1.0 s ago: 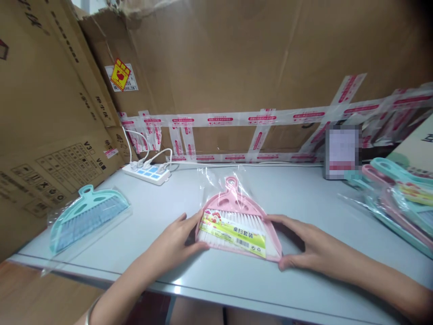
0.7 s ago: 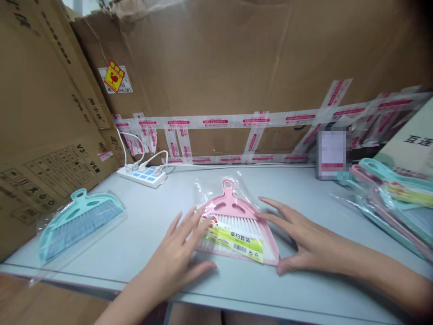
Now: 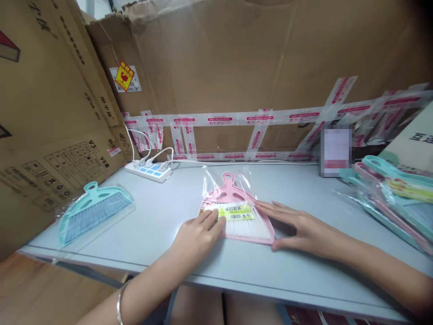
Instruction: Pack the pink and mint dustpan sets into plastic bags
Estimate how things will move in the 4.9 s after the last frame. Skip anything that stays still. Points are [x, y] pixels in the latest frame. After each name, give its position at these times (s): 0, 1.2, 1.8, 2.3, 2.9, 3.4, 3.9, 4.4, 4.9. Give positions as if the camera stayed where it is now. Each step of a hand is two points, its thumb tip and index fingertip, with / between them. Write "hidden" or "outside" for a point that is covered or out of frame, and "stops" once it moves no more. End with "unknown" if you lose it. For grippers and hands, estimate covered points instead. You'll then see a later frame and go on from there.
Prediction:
pink dustpan: [235, 213] [230, 198] [231, 208] [231, 207] [231, 205] [227, 194] [227, 176] [237, 184] [256, 182]
pink brush with white bristles: [231, 200] [227, 190] [226, 199] [228, 195] [227, 196] [222, 186] [222, 168] [232, 176] [251, 175]
yellow-green paper label: [230, 212] [232, 201] [234, 217] [232, 214] [231, 213] [228, 202] [233, 186] [244, 189] [263, 183]
clear plastic bag: [228, 189] [236, 204] [235, 215] [235, 208] [234, 207] [227, 206] [229, 177] [230, 178] [177, 175]
left hand: [220, 231]/[225, 221] [205, 221]/[208, 216] [215, 238]/[217, 218] [218, 264]/[219, 222] [210, 217]/[210, 210] [212, 183]/[206, 187] [204, 167]/[200, 174] [210, 170]/[206, 179] unknown
right hand: [270, 246]/[252, 204] [269, 216]/[264, 214] [280, 239]/[264, 237] [283, 238]/[275, 240] [259, 214]/[276, 224] [262, 199]/[271, 214] [251, 193]/[246, 192] [255, 187]/[251, 183] [273, 185]/[270, 179]

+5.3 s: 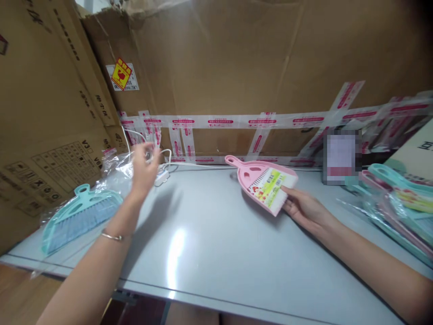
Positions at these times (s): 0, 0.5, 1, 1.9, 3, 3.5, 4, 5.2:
pink dustpan: [262, 185] [240, 194] [235, 204] [189, 192] [195, 191] [190, 190] stops
pink brush with white bristles: [257, 179] [236, 190] [229, 189] [235, 195] [242, 218] stops
yellow-green paper label: [268, 187] [264, 195] [290, 180] stops
mint dustpan: [407, 192] [407, 192] [407, 192] [407, 192] outside [267, 193] [263, 200] [238, 178]
mint brush with blue bristles: [403, 188] [403, 188] [403, 188] [403, 188] outside [266, 185] [266, 189] [244, 175]
yellow-green paper label: [413, 200] [413, 200] [413, 200] [413, 200] outside [263, 178] [262, 196] [315, 203]
clear plastic bag: hidden hidden hidden outside outside [255, 201] [240, 224] [236, 169]
left hand: [162, 153]/[153, 149] [208, 176]/[206, 173] [219, 187]/[213, 171] [175, 216]/[181, 223] [178, 202]/[191, 202] [238, 189]/[236, 186] [228, 200]/[227, 198] [199, 170]/[196, 174]
right hand: [279, 189]/[277, 181] [265, 194]/[267, 187] [224, 195]/[222, 189] [247, 194]/[232, 196] [426, 180]/outside [258, 158]/[266, 158] [246, 166]/[254, 172] [273, 166]/[274, 169]

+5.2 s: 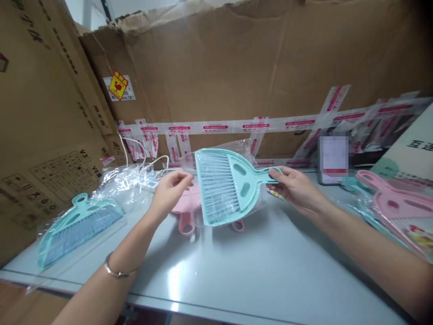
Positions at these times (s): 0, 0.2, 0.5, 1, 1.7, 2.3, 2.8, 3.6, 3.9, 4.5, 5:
mint dustpan: [227, 187] [227, 187] [218, 189] [206, 187] [226, 218] [224, 194] [234, 190] [230, 233] [230, 209] [178, 183] [187, 189]
mint brush with blue bristles: [231, 184] [232, 184] [223, 187] [208, 184] [220, 207] [218, 188] [228, 186] [226, 220] [222, 200] [233, 187] [244, 191]
yellow-green paper label: [309, 208] [318, 209] stops
clear plastic bag: [229, 176] [229, 177] [223, 179] [206, 178] [233, 231] [233, 202] [180, 191] [114, 176] stops
pink dustpan: [405, 211] [405, 211] [405, 211] [405, 211] [405, 211] [405, 211] [405, 211] [405, 211] [405, 211] [405, 211] [417, 222]
yellow-green paper label: [421, 237] [421, 237] [421, 237] [421, 237] [421, 237] [421, 237] [421, 237] [421, 237] [421, 237] [421, 237] outside
clear plastic bag: [403, 226] [403, 226] [403, 226] [403, 226] [403, 226] [403, 226] [403, 226] [403, 226] [403, 226] [403, 226] [431, 246]
left hand: [195, 177]/[192, 181] [202, 183]/[204, 182] [205, 186]/[205, 182] [200, 183]/[198, 179] [207, 191]/[211, 191] [194, 173]/[200, 190] unknown
right hand: [267, 170]/[268, 173] [263, 172]/[265, 177] [264, 172]/[263, 177] [252, 178]/[247, 181] [243, 190]/[239, 189] [244, 192]/[241, 195] [249, 194]/[252, 190] [224, 219]/[219, 203] [229, 201]/[223, 197] [250, 195]/[237, 199] [377, 179]/[370, 179]

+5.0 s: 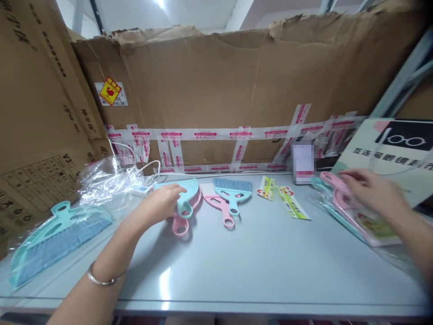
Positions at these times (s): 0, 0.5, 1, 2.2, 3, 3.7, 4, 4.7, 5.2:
mint dustpan: [180, 192] [182, 192] [184, 202] stops
pink dustpan: [359, 208] [369, 208] [232, 178] [204, 175] [226, 195] [217, 223] [174, 171] [180, 188] [182, 186]
pink brush with white bristles: [352, 200] [361, 200] [229, 170] [200, 170] [221, 191] [217, 210] [238, 168] [228, 190] [228, 190]
yellow-green paper label: [375, 226] [388, 225] [241, 195] [278, 192] [278, 192] [278, 192] [278, 192] [269, 193] [281, 191]
clear plastic bag: [369, 226] [380, 227] [232, 185] [211, 190] [153, 186] [112, 184] stops
mint dustpan: [338, 209] [338, 209] [338, 209] [338, 209] [338, 209] [338, 209] [338, 209] [338, 209] [362, 214]
mint brush with blue bristles: hidden hidden [346, 205] [346, 205] [346, 205] [346, 205] [346, 205] [346, 205] [355, 208]
yellow-green paper label: hidden hidden [361, 222] [361, 222] [361, 222] [361, 222] [361, 222] [361, 222] [371, 223]
clear plastic bag: hidden hidden [354, 226] [354, 226] [354, 226] [354, 226] [354, 226] [354, 226] [373, 234]
left hand: [176, 199]/[187, 196] [183, 187]/[190, 186] [206, 187]/[201, 178] [188, 178]/[186, 176] unknown
right hand: [333, 177]/[329, 178] [360, 173]/[371, 181] [242, 152]/[242, 154] [230, 182]/[235, 186] [243, 189]/[253, 184] [216, 209]/[214, 198] [242, 174]/[237, 173] [277, 204]/[268, 198] [368, 201]/[400, 210]

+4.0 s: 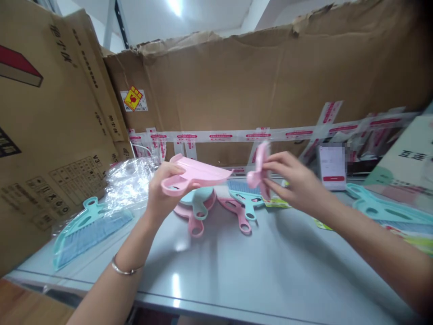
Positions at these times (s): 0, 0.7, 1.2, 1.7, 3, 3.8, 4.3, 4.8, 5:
pink dustpan: [196, 173] [197, 189] stops
pink brush with white bristles: [260, 172] [247, 194] stops
yellow-green paper label: [279, 202] [292, 199] [308, 199] stops
mint dustpan: [391, 218] [391, 218] [417, 232] [316, 193] hidden [245, 219] [197, 183] [195, 177] [197, 179]
mint brush with blue bristles: [387, 216] [387, 216] [407, 224] [307, 185] [239, 176] [249, 203] [245, 172] [232, 162] [225, 164]
yellow-green paper label: [414, 242] [414, 242] [431, 244] [324, 203] [262, 183] [312, 204] stops
clear plastic bag: [399, 232] [399, 232] outside [329, 219] [135, 179] stops
left hand: [195, 181]/[182, 177] [180, 198]/[195, 191] [193, 191]/[198, 186] [217, 186]/[216, 184] unknown
right hand: [263, 178]/[257, 176] [301, 212]/[290, 205] [424, 216]/outside [318, 171]/[331, 182] [256, 191]/[254, 188] [237, 212]/[235, 201] [247, 173]/[245, 170] [232, 176]/[235, 169] [233, 197]/[234, 182]

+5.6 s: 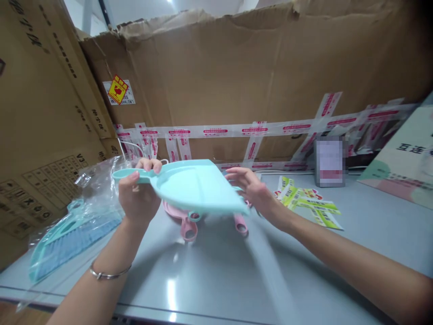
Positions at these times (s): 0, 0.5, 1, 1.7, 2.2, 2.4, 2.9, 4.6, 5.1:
mint dustpan: [193, 187] [217, 195] [216, 203] [207, 192] [216, 216] [231, 224] [238, 228] [229, 216] [225, 208]
mint brush with blue bristles: hidden hidden hidden [299, 157] [234, 209] [234, 212] [236, 215] [227, 206] [223, 198]
left hand: [141, 170]/[146, 173] [188, 178]/[199, 176] [198, 187]/[199, 184] [187, 178]/[187, 172] [213, 195]/[215, 189] [226, 211]/[222, 194] [220, 202]/[225, 198] [217, 197]/[217, 197] [210, 190]/[210, 194]
right hand: [252, 181]/[228, 173] [239, 203]/[239, 199] unknown

